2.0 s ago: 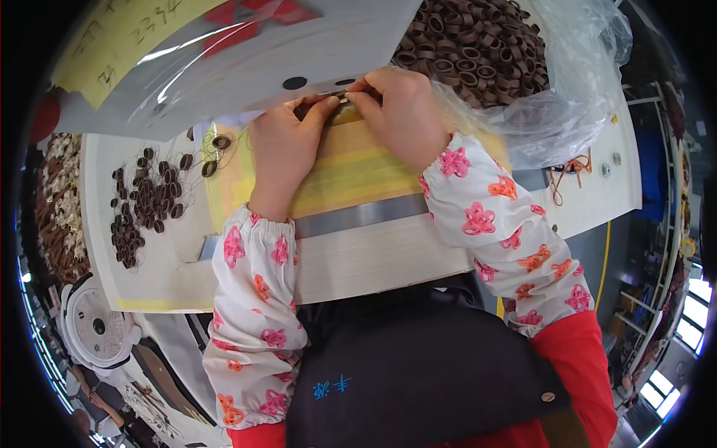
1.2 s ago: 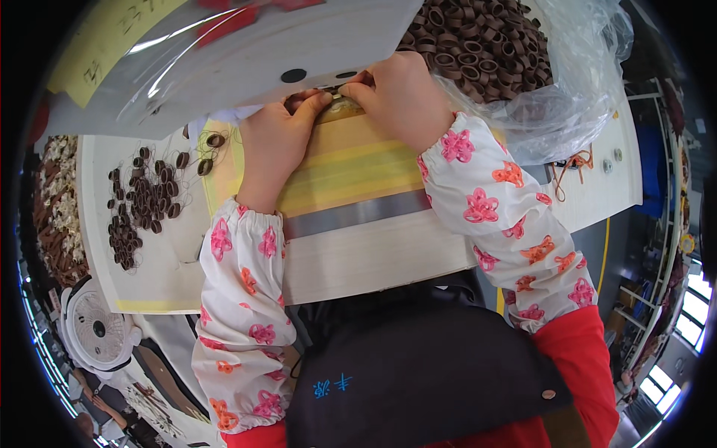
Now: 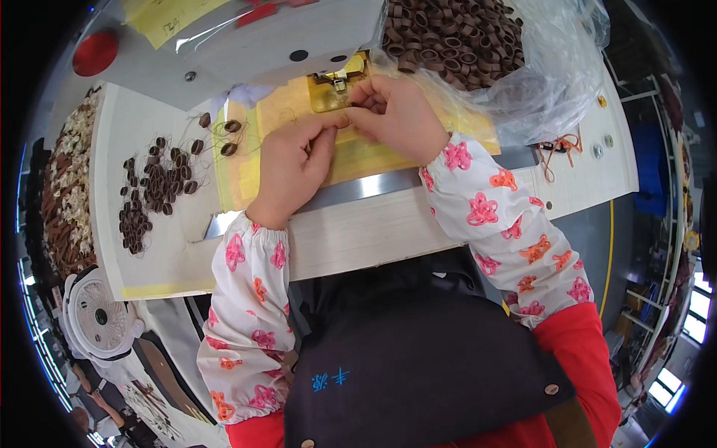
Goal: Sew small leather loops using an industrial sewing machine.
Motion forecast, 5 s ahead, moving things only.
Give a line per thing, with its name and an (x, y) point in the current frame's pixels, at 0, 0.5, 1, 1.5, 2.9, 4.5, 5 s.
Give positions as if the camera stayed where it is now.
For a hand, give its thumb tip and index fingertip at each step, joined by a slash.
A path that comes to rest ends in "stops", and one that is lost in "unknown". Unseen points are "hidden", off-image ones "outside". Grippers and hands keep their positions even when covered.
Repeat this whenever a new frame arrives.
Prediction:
small brown leather loop: (351, 106) (340, 93) (340, 88) (341, 88) (336, 88) (233, 154) (233, 154)
small brown leather loop: hidden hidden hidden hidden hidden (408, 45) (349, 101)
left hand: (329, 129)/(338, 120) (332, 111)/(332, 106) (335, 93)/(316, 112) (332, 92)/(316, 112) (328, 91)/(319, 101) (325, 97)/(311, 97) (340, 103)/(333, 107)
right hand: (346, 116)/(352, 108) (344, 99)/(349, 98) (351, 91)/(357, 84) (357, 84)/(362, 81) (353, 85)/(360, 80) (415, 58)/(409, 41) (352, 110)/(348, 94)

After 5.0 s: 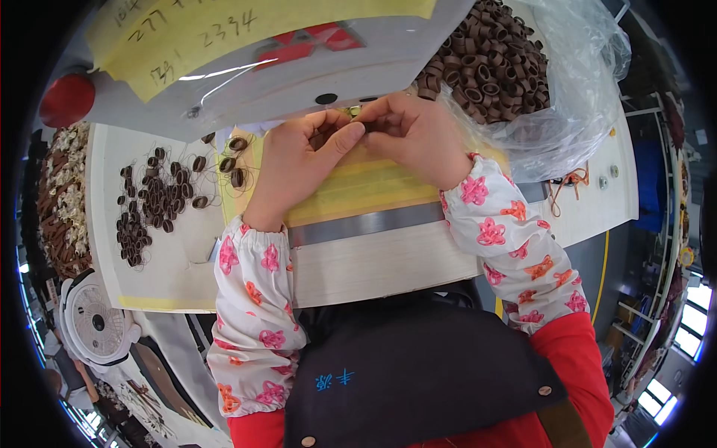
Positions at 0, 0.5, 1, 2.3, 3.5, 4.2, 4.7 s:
small brown leather loop: (363, 127) (358, 119) (354, 111) (354, 109) (374, 188) (356, 120) (355, 111)
left hand: (355, 130)/(345, 131) (351, 141)/(343, 134) (345, 120)/(333, 115) (341, 111)/(329, 112) (355, 133)/(359, 125) (345, 127)/(336, 121) (342, 116)/(328, 128)
right hand: (365, 137)/(362, 118) (363, 144)/(360, 133) (364, 116)/(370, 107) (365, 104)/(373, 100) (368, 188)/(367, 177) (364, 119)/(368, 108) (368, 108)/(373, 104)

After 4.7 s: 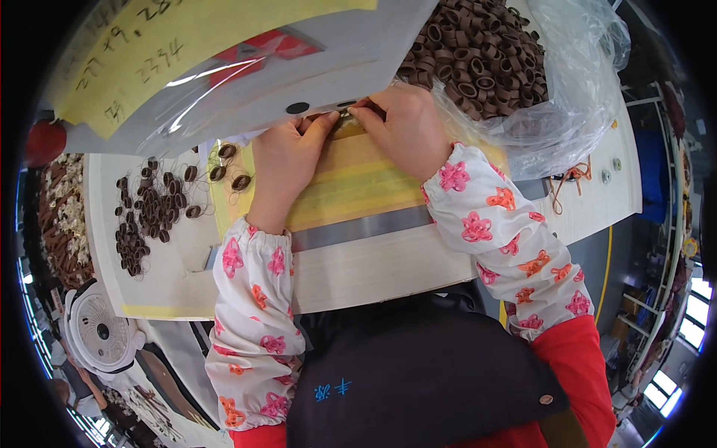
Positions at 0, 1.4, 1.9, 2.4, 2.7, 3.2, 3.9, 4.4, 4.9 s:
small brown leather loop: (344, 112) (346, 114) (304, 156) (228, 197) stops
small brown leather loop: hidden hidden hidden hidden (367, 106) (357, 122) (338, 147) (345, 115) (346, 112)
left hand: (333, 117)/(320, 130) (333, 113)/(320, 122) (289, 153)/(274, 174) (311, 141)/(301, 111) (327, 117)/(309, 118) (332, 122)/(325, 124) (349, 145)/(336, 144) (340, 123)/(331, 118) (336, 113)/(324, 112)
right hand: (359, 108)/(364, 104) (358, 107)/(366, 103) (414, 86)/(419, 80) (424, 84)/(419, 76) (381, 104)/(377, 91) (364, 129)/(356, 112) (354, 150)/(346, 140) (355, 120)/(359, 107) (358, 107)/(363, 101)

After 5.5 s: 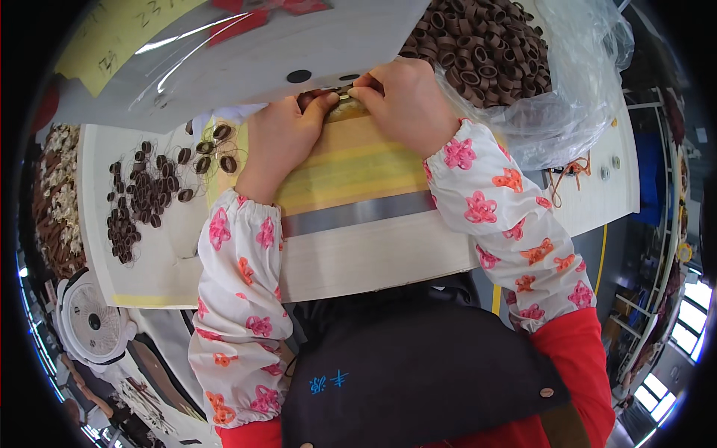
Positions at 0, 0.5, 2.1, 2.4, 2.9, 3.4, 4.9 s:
small brown leather loop: (342, 95) (341, 92) (347, 111) (341, 96) (344, 96) (343, 95) (263, 142)
left hand: (332, 96)/(322, 97) (327, 97)/(319, 99) (334, 126)/(332, 115) (336, 106)/(325, 106) (334, 99)/(312, 124) (338, 97)/(319, 109) (249, 148)/(240, 166)
right hand: (360, 89)/(366, 82) (357, 90)/(365, 82) (347, 113)/(351, 108) (355, 98)/(359, 92) (359, 92)/(364, 89) (361, 91)/(370, 87) (421, 66)/(423, 52)

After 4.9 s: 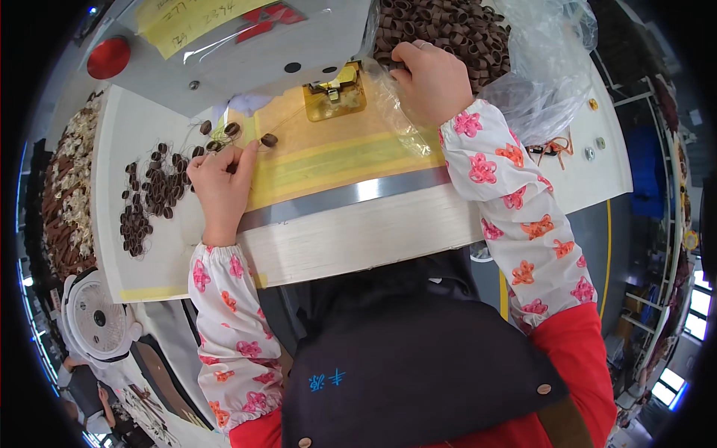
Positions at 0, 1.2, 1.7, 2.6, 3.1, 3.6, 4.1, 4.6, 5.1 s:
small brown leather loop: (269, 140) (254, 140) stops
small brown leather loop: (397, 67) (352, 110) (335, 124) (339, 101) (338, 99) (333, 99) (336, 96) (345, 112) (354, 175)
left hand: (257, 146)/(249, 162) (342, 116)/(336, 117) (340, 124)/(333, 119) (331, 102)/(323, 102) (329, 97)/(321, 101) (324, 99)/(315, 105) (331, 98)/(319, 101) (337, 151)/(345, 142) (339, 123)/(344, 115)
right hand: (403, 70)/(403, 59) (355, 117)/(348, 100) (348, 130)/(338, 113) (349, 95)/(353, 90) (348, 92)/(351, 89) (346, 93)/(354, 88) (351, 92)/(356, 87) (340, 120)/(350, 114) (352, 183)/(352, 173)

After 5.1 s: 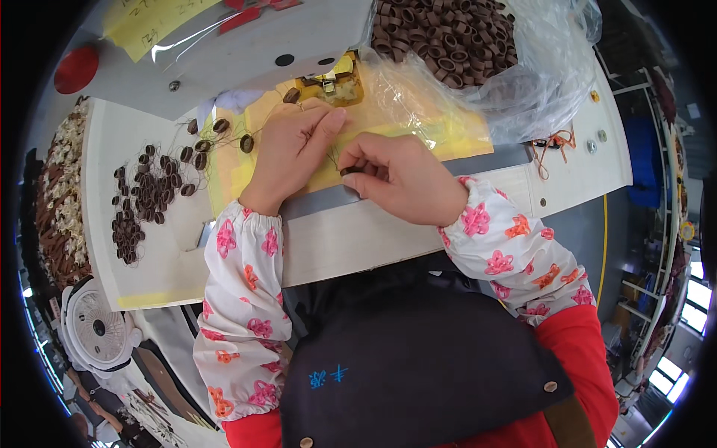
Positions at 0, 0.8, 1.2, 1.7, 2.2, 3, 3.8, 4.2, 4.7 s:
small brown leather loop: (352, 171) (333, 91) (333, 92) (333, 92) (334, 91) (323, 92) (253, 120) stops
small brown leather loop: hidden hidden hidden hidden hidden hidden (343, 104) (334, 115) (346, 100)
left hand: (335, 116)/(340, 107) (326, 97)/(314, 106) (320, 96)/(310, 103) (327, 92)/(311, 103) (325, 92)/(312, 98) (320, 106)/(300, 125) (206, 136)/(199, 117) (317, 95)/(303, 90) (331, 107)/(321, 107)
right hand: (350, 181)/(350, 170) (345, 89)/(349, 83) (347, 85)/(351, 82) (347, 86)/(355, 80) (346, 85)/(355, 79) (371, 68)/(375, 62) (356, 102)/(349, 89) (345, 123)/(335, 106) (346, 111)/(341, 92)

